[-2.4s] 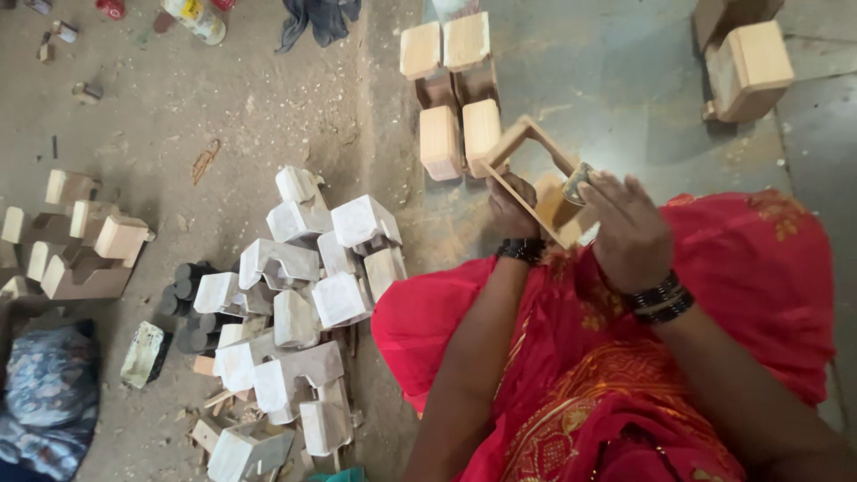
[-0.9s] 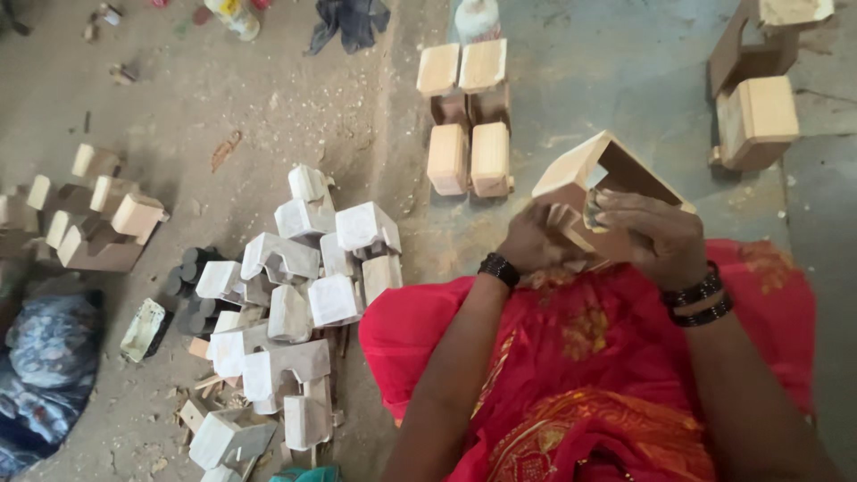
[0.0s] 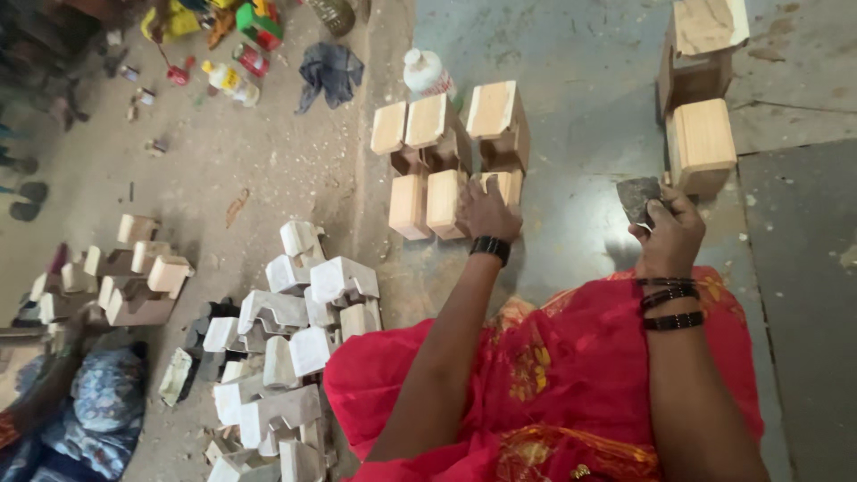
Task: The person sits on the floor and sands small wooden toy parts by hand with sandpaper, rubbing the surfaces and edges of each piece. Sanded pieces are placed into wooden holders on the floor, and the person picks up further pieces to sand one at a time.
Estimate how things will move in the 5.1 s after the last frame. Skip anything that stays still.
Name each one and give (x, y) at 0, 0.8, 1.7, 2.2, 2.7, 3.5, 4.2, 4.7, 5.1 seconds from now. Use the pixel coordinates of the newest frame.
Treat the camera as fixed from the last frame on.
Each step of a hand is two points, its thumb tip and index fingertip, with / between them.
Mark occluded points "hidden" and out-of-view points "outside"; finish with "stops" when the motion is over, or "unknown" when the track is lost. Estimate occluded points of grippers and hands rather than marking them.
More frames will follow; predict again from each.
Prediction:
wooden toy truck body with dark grain: (699, 96) (699, 96) (699, 96) (699, 96) (672, 113) (542, 195) (548, 187) (559, 198) (549, 200)
left hand: (510, 208)/(490, 176) outside outside (347, 409)/(329, 398) (558, 322)/(567, 313) (584, 292)/(558, 264) (581, 287)/(549, 261) (575, 290)/(547, 265) (559, 294)/(531, 268)
right hand: (653, 201)/(653, 186) (684, 211)/(670, 195) unknown

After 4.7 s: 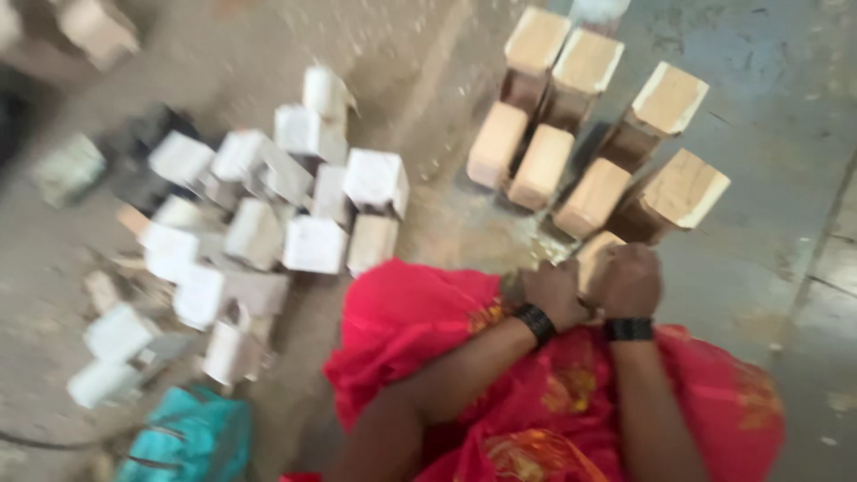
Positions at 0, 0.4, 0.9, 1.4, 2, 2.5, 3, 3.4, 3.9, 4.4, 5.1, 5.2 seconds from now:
wooden toy truck body with dark grain: (645, 225) (634, 221) (631, 219) (633, 222) (633, 224) (642, 225) (642, 225) (635, 228) (639, 226) (634, 228) stops
folded sandpaper piece: hidden hidden (555, 266) (557, 270) (561, 275) (604, 271) (583, 255) (648, 256) (601, 268) (642, 266) (613, 257) (613, 257)
left hand: (586, 308)/(571, 271) (573, 304)/(557, 266) (562, 301)/(551, 263) (567, 304)/(550, 271) (560, 293)/(548, 274) (579, 260)/(573, 263) (559, 251)/(561, 259) (575, 273)/(571, 259) (589, 287)/(584, 250) (585, 288)/(563, 247) (579, 311)/(554, 272) (577, 312)/(553, 273)
right hand: (607, 261)/(612, 257) (587, 259)/(591, 256) (570, 267)/(571, 264) (589, 255)/(591, 258) (580, 275)/(581, 275) (608, 266)/(615, 247) (592, 278)/(610, 243) (640, 266)/(645, 260) (620, 269)/(613, 264) (628, 272)/(627, 266) (603, 265)/(600, 262) (595, 266)/(593, 265)

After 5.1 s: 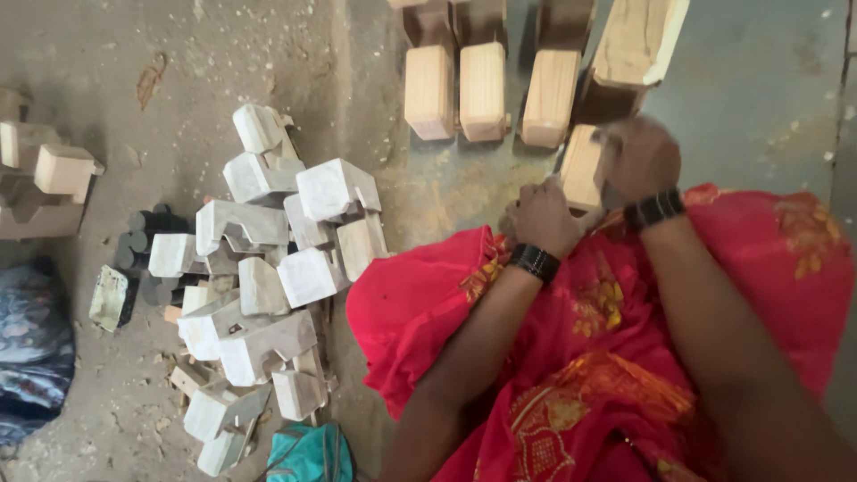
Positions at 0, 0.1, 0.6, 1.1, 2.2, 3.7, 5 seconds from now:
folded sandpaper piece: (607, 143) (607, 144) (609, 148) (610, 153) (599, 153) (656, 139) (661, 121)
left hand: (596, 214)/(556, 186) (595, 216)/(555, 187) (573, 211)/(556, 185) (589, 215)/(546, 188) (588, 216)/(544, 186) (587, 183)/(553, 161) (569, 216)/(533, 184)
right hand: (600, 157)/(596, 156) (592, 162)/(590, 161) (571, 162)/(577, 158) (607, 164)/(608, 160) (608, 158)/(604, 149) (630, 144)/(631, 137) (668, 116)/(671, 112)

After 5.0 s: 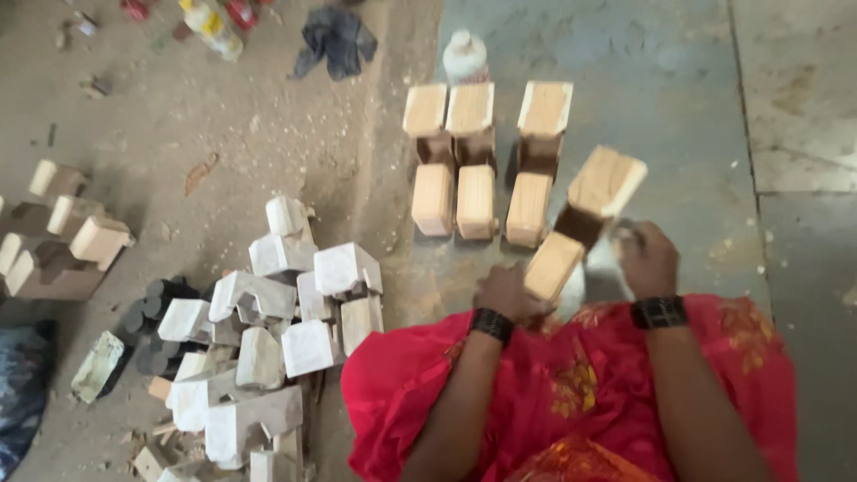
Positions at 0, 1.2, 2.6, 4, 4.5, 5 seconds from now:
wooden toy truck body with dark grain: (583, 225) (563, 258) (579, 256) (514, 280) (518, 270) (531, 253)
folded sandpaper piece: (624, 234) hidden (590, 261) (596, 243) (526, 253) (483, 248)
left hand: (552, 310)/(520, 281) (529, 296)/(509, 254) (534, 297)/(517, 255) (475, 262)/(489, 250) (492, 266)/(517, 258) (477, 254)/(499, 247)
right hand: (628, 230)/(631, 227) (590, 226)/(599, 226) (608, 248)/(617, 253) (595, 237)/(596, 234) (528, 252)/(533, 241) (488, 268)/(488, 253)

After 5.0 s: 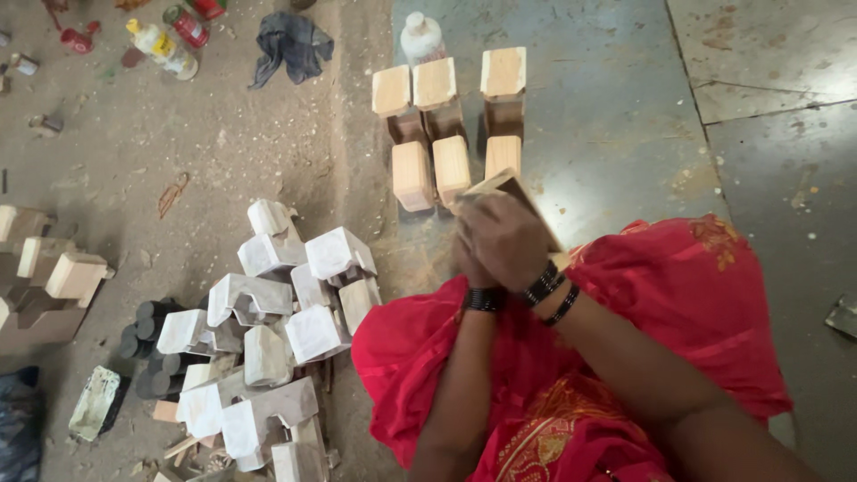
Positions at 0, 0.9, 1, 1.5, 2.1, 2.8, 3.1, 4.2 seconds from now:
wooden toy truck body with dark grain: (512, 214) (474, 226) (474, 223) (461, 221) (459, 227) (470, 225) (470, 225) (506, 228)
folded sandpaper piece: (467, 205) (508, 239) (508, 235) (507, 224) (516, 227) (528, 231) (524, 219) (513, 176)
left hand: (462, 222)/(482, 214) (428, 211)/(451, 218) (427, 211)/(451, 218) (422, 216)/(434, 214) (423, 226)/(423, 223) (419, 232)/(440, 232) (418, 237)/(440, 230) (465, 223)/(488, 217)
right hand: (475, 224)/(473, 209) (515, 237)/(506, 225) (514, 233)/(507, 222) (509, 238)/(501, 226) (507, 256)/(507, 251) (532, 256)/(523, 243) (522, 262)/(524, 254) (513, 190)/(518, 184)

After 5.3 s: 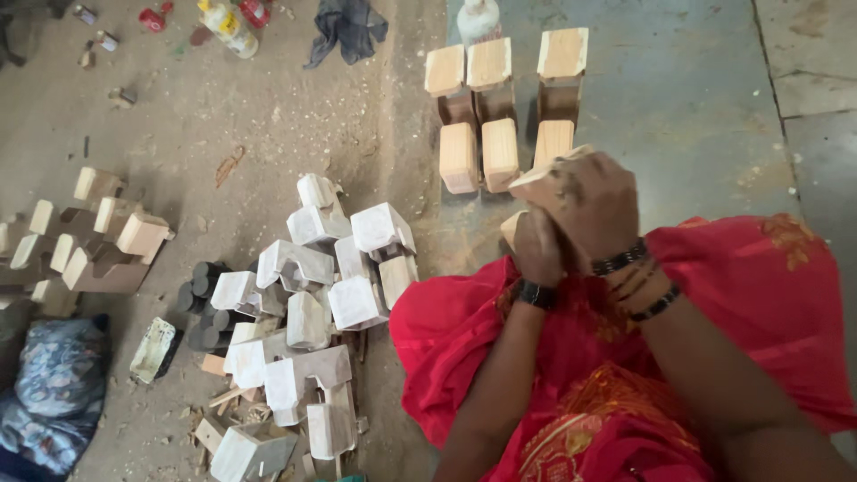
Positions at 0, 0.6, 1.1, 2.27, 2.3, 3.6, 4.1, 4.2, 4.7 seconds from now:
wooden toy truck body: (558, 102) (558, 102) (558, 102) (586, 160) (589, 163) (594, 159) stops
wooden toy truck body with dark grain: (556, 204) (626, 202) (723, 83) (760, 64) stops
folded sandpaper piece: (565, 167) (712, 151) (800, 158) (729, 156) (731, 155) hidden (660, 129) (658, 128) (651, 126)
left hand: (543, 216)/(547, 210) (586, 256)/(555, 230) (709, 155)/(667, 117) (544, 241)/(523, 174) (544, 241)/(522, 176) (561, 239)/(552, 195) (569, 234)/(551, 190) stops
right hand: (556, 188)/(563, 174) (720, 141)/(720, 138) (825, 154)/(822, 155) (743, 145)/(749, 144) (739, 145)/(747, 143) (627, 136)/(629, 129) (643, 137)/(648, 133) stops

